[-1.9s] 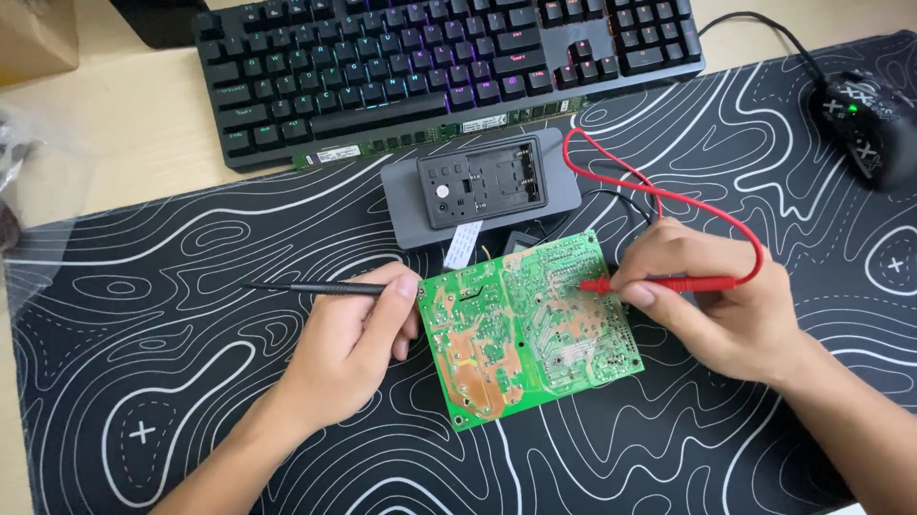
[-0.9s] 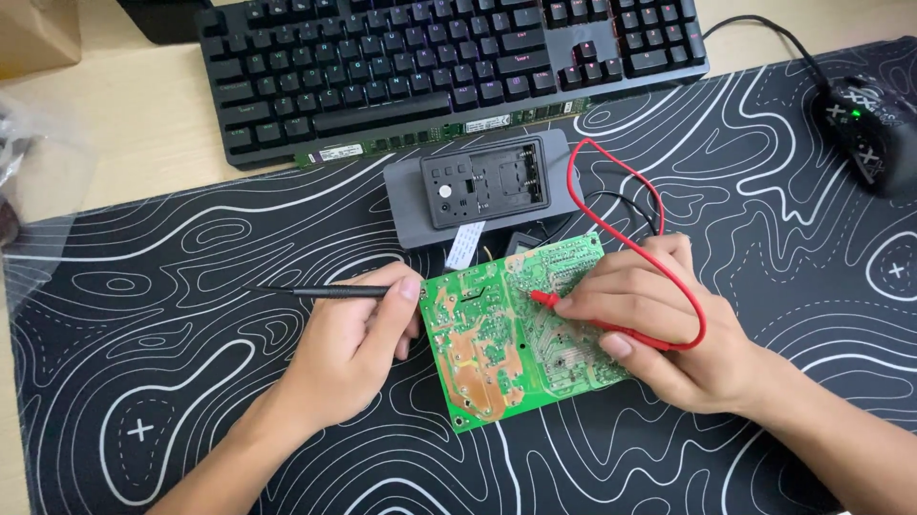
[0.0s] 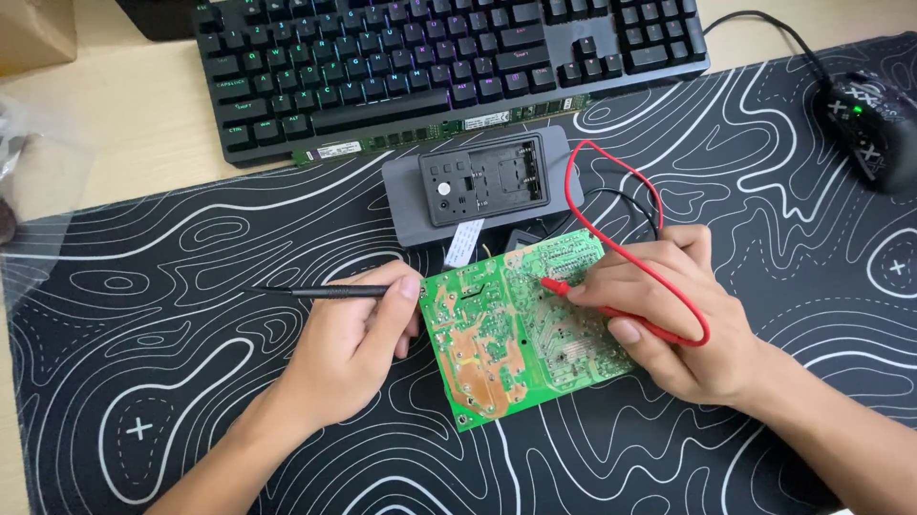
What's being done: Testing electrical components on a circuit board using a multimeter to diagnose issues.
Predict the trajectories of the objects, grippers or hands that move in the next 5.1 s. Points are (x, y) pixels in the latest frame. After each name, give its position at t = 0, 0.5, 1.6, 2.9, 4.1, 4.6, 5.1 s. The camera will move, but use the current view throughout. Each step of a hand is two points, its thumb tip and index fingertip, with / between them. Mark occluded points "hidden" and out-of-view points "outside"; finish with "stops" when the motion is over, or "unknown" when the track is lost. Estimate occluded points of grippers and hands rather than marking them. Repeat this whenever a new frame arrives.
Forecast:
red multimeter probe: (613, 312) (635, 291) (654, 287) (650, 260) (668, 247) (639, 262) (641, 262)
right hand: (622, 317)/(578, 301) (645, 293)/(598, 277) (666, 282)/(619, 274) (668, 240)/(618, 254) (684, 219)/(638, 245) (657, 246)/(612, 252) (659, 253)/(617, 253)

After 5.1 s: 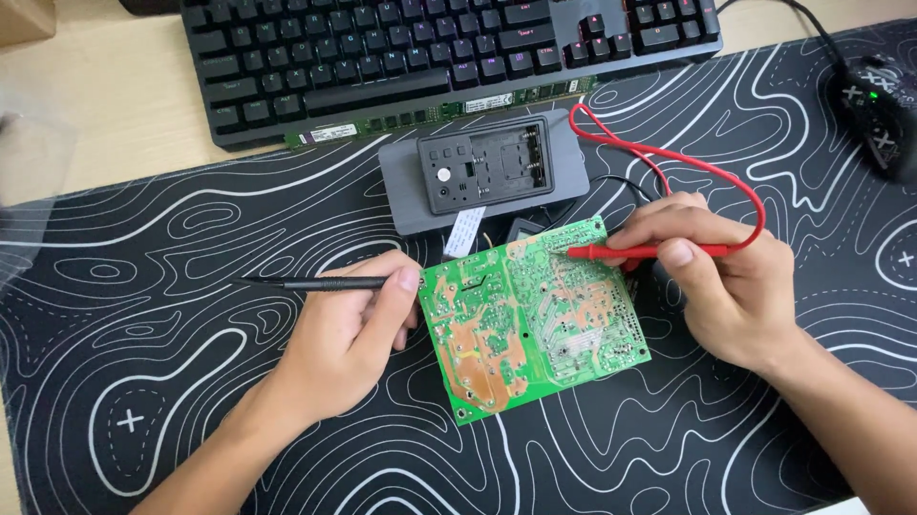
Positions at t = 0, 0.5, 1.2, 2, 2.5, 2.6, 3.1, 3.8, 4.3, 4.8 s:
red multimeter probe: (648, 252) (651, 257) (660, 257) (685, 242) (695, 235) (695, 237) (692, 231) (686, 232) (686, 225) (683, 224)
right hand: (668, 243)/(622, 241) (672, 246)/(623, 245) (680, 240)/(630, 250) (703, 212)/(650, 236) (714, 199)/(664, 232) (716, 201)/(663, 232) (715, 199)/(659, 226) (712, 203)/(655, 221) (709, 192)/(656, 221) (706, 195)/(655, 215)

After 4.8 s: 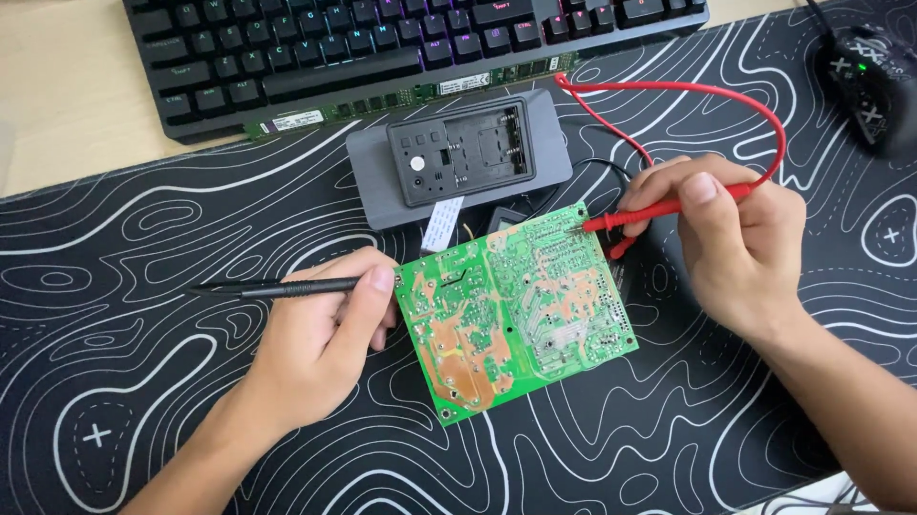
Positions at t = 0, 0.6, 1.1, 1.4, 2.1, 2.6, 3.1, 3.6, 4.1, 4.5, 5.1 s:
red multimeter probe: (668, 207) (676, 202) (676, 206) (671, 206) (649, 220) (632, 224) (643, 219) (658, 211) (638, 216) (641, 213) (661, 202)
right hand: (691, 177)/(639, 199) (702, 167)/(643, 196) (701, 168)/(646, 200) (695, 172)/(639, 204) (672, 191)/(618, 218) (654, 201)/(602, 216) (667, 195)/(614, 211) (683, 181)/(630, 203) (663, 191)/(607, 209) (667, 185)/(612, 206) (685, 166)/(631, 196)

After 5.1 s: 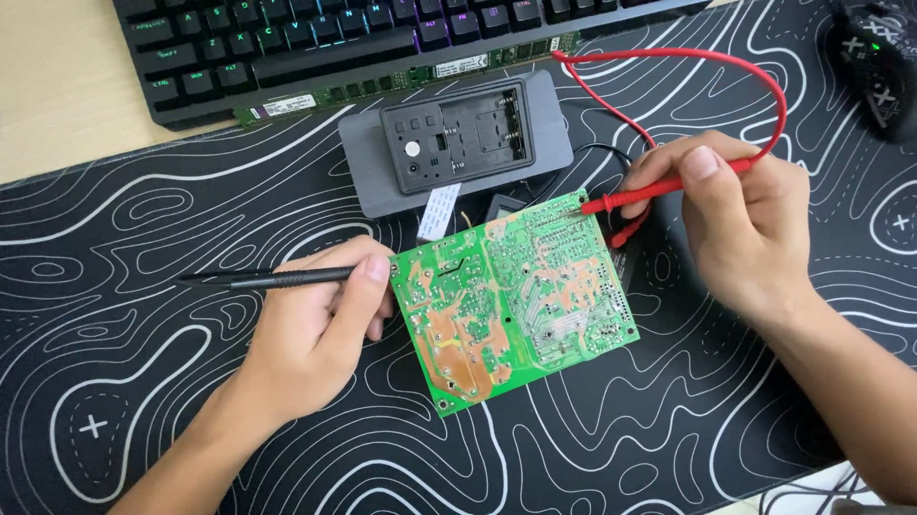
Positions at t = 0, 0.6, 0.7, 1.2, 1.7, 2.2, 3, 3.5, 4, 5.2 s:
red multimeter probe: (665, 187) (676, 182) (675, 182) (669, 188) (678, 181) (673, 185) (638, 208) (648, 201) (666, 191) (666, 209)
right hand: (691, 150)/(633, 182) (698, 143)/(641, 182) (700, 142)/(645, 181) (694, 150)/(638, 187) (706, 134)/(646, 186) (699, 142)/(635, 189) (662, 175)/(609, 205) (674, 161)/(616, 197) (693, 149)/(628, 193) (697, 183)/(642, 202)

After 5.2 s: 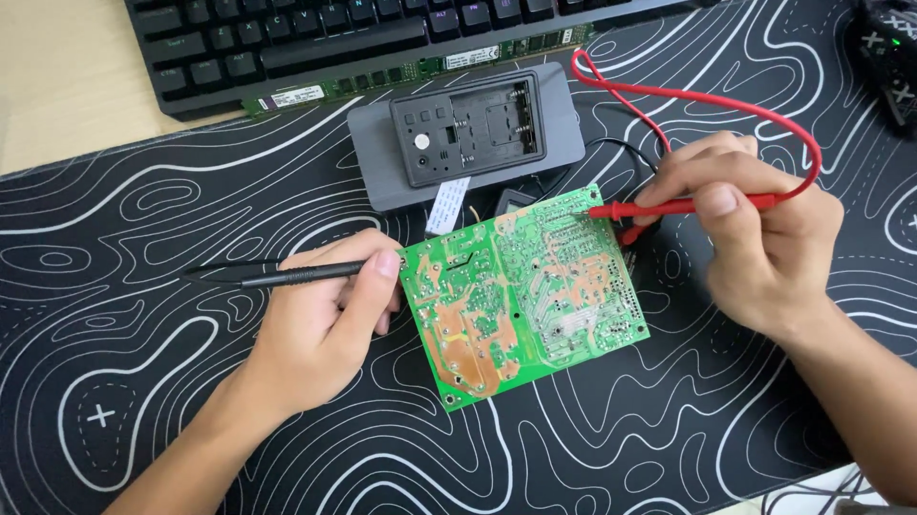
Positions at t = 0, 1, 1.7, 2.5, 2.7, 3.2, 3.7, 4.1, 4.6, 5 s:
red multimeter probe: (681, 206) (657, 194) (675, 183) (690, 175) (690, 175) (697, 172) (683, 181) (694, 173) (700, 170) (669, 194)
right hand: (713, 180)/(656, 198) (690, 166)/(629, 183) (710, 149)/(642, 173) (723, 136)/(655, 167) (723, 136)/(655, 167) (732, 133)/(665, 166) (715, 143)/(652, 173) (723, 130)/(659, 171) (730, 124)/(666, 168) (696, 164)/(636, 189)

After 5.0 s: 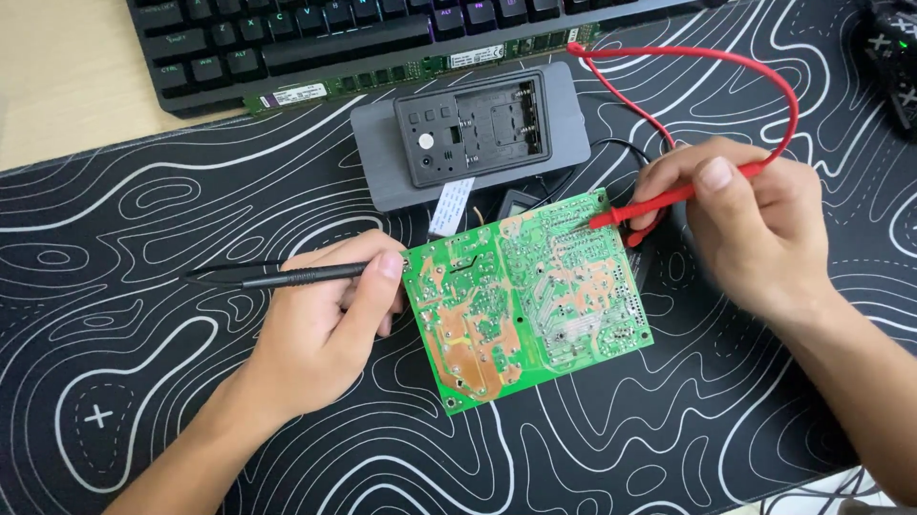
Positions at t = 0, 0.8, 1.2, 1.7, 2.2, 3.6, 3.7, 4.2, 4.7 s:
red multimeter probe: (675, 196) (671, 203) (688, 196) (664, 206) (692, 193) (701, 241) (705, 239) (697, 189) (701, 186)
right hand: (703, 166)/(642, 190) (702, 171)/(639, 198) (720, 162)/(660, 185) (696, 179)/(635, 198) (722, 155)/(661, 186) (706, 237)/(669, 231) (716, 229)/(670, 222) (724, 154)/(666, 175) (728, 151)/(671, 170)

